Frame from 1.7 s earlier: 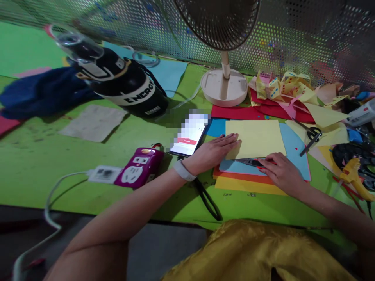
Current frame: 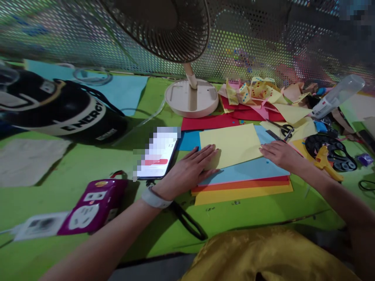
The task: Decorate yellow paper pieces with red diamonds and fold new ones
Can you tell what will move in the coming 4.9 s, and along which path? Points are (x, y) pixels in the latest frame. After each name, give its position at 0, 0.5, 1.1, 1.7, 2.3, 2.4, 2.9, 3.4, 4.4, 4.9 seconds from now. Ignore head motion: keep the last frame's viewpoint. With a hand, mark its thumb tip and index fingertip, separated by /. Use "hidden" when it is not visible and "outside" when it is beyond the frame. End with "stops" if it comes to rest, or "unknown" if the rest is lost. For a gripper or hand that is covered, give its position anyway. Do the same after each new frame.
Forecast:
folded yellow paper piece: (231, 146) (234, 153) (234, 160) (231, 158) (228, 156) (228, 156) (228, 156) (228, 154) (229, 155) (232, 158)
left hand: (218, 172)/(220, 150) (218, 179)/(230, 167) (222, 186)/(231, 182) (223, 173)/(219, 176) (228, 190)/(239, 173) (228, 190)/(239, 172) (228, 192)/(238, 171) (226, 192)/(238, 171) (228, 195)/(238, 172) (218, 200)/(232, 177)
right hand: (269, 153)/(259, 152) (267, 167)/(260, 164) (259, 187)/(253, 172) (250, 190)/(246, 165) (248, 190)/(245, 164) (248, 193)/(244, 168) (247, 198)/(241, 170) (247, 197)/(242, 170) (247, 195)/(242, 171) (265, 190)/(261, 163)

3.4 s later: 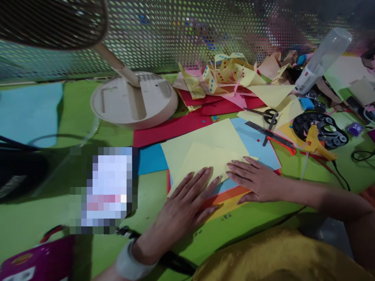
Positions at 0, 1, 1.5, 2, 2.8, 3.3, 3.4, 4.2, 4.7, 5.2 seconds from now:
folded yellow paper piece: (206, 162) (208, 162) (212, 164) (208, 164) (209, 165) (210, 164) (210, 163) (212, 163) stops
left hand: (214, 204)/(221, 179) (217, 208)/(222, 180) (206, 217)/(215, 189) (250, 210)/(246, 166) (204, 240)/(198, 201) (205, 192)/(187, 160) (203, 188)/(183, 155) (197, 176)/(182, 151) (201, 170)/(191, 156) (141, 146)/(153, 168)
right hand: (239, 205)/(227, 175) (239, 202)/(228, 175) (258, 189)/(249, 160) (258, 186)/(250, 160) (261, 181)/(253, 159) (222, 160)/(217, 139) (222, 160)/(216, 141) (223, 159)/(223, 144) (223, 157)/(231, 153) (236, 140)/(252, 140)

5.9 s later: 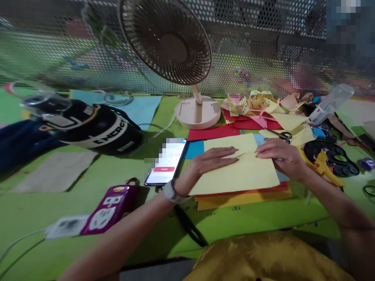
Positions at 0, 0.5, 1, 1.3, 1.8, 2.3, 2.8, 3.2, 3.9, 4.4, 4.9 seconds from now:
folded yellow paper piece: (239, 174) (243, 173) (244, 165) (242, 162) (241, 161) (243, 160) (243, 159) (243, 156) (244, 159) (243, 161) (248, 156)
left hand: (223, 170)/(236, 160) (221, 184)/(232, 180) (225, 179)/(227, 177) (226, 166)/(223, 169) (228, 171)/(233, 160) (243, 202)/(244, 169) (243, 202)/(245, 171) (242, 204)/(244, 171) (240, 203)/(244, 171) (221, 211)/(227, 176) (253, 173)/(241, 182)
right hand: (263, 160)/(255, 157) (262, 164)/(251, 164) (257, 176)/(257, 175) (253, 164)/(256, 165) (253, 163)/(257, 165) (252, 163)/(257, 164) (256, 160)/(259, 161) (247, 191)/(242, 170) (258, 197)/(254, 173) (260, 194)/(255, 173) (259, 194)/(256, 173)

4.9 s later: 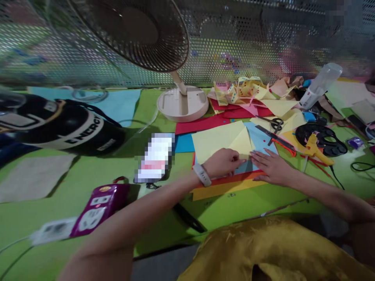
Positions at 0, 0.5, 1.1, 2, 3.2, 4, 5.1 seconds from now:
red and black utility knife: (276, 139) (276, 139) (276, 139) (269, 143) (269, 149) (267, 151) (259, 155)
left hand: (246, 160)/(235, 170) (243, 164)/(225, 175) (217, 167)/(202, 179) (234, 163)/(227, 149) (230, 162)/(234, 145) (235, 179)/(236, 154) (235, 179)/(235, 151)
right hand: (254, 179)/(250, 160) (254, 180)/(249, 160) (260, 169)/(259, 155) (277, 146)/(271, 139) (276, 151)/(268, 147) (271, 153)/(264, 150) (264, 157)/(257, 153)

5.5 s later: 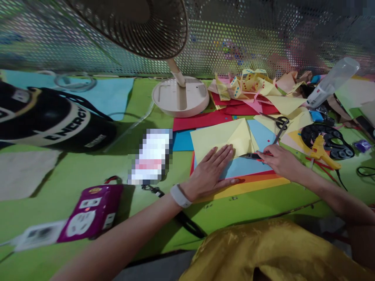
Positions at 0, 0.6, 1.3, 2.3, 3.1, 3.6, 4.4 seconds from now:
red and black utility knife: (259, 156) (256, 157) (252, 158) (243, 161) (240, 161) (239, 161) (239, 182)
left hand: (237, 182)/(238, 150) (226, 185)/(227, 152) (227, 189)/(226, 152) (220, 183)/(220, 151) (219, 184)/(220, 151) (220, 184)/(221, 151) (215, 171)/(214, 146)
right hand: (265, 159)/(255, 156) (267, 159)/(256, 155) (261, 161)/(252, 158) (253, 163)/(245, 160) (249, 163)/(242, 159) (248, 164)/(240, 160) (250, 175)/(246, 168)

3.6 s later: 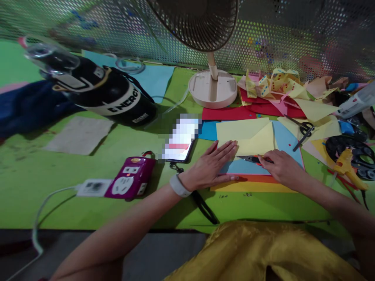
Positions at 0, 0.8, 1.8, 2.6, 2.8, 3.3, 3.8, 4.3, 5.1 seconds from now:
red and black utility knife: (258, 160) (258, 181) (268, 181) stops
folded yellow paper piece: (257, 140) (258, 144) (258, 143) (252, 147) stops
yellow rectangular paper offcut: hidden hidden (303, 111) (311, 114) stops
left hand: (237, 178)/(242, 147) (235, 165)/(237, 141) (237, 170)/(243, 151) (234, 162)/(245, 143) (240, 164)/(256, 159) (232, 160)/(248, 155) (224, 158)/(244, 155) (239, 162)/(252, 159) (240, 155)/(235, 157)
right hand: (266, 164)/(258, 159) (267, 175)/(264, 169) (300, 113)/(302, 104) (269, 144)/(265, 147) (269, 155)/(261, 154) (293, 154)/(285, 149) (280, 158)/(273, 155) (271, 157)/(263, 154) (264, 157)/(265, 159)

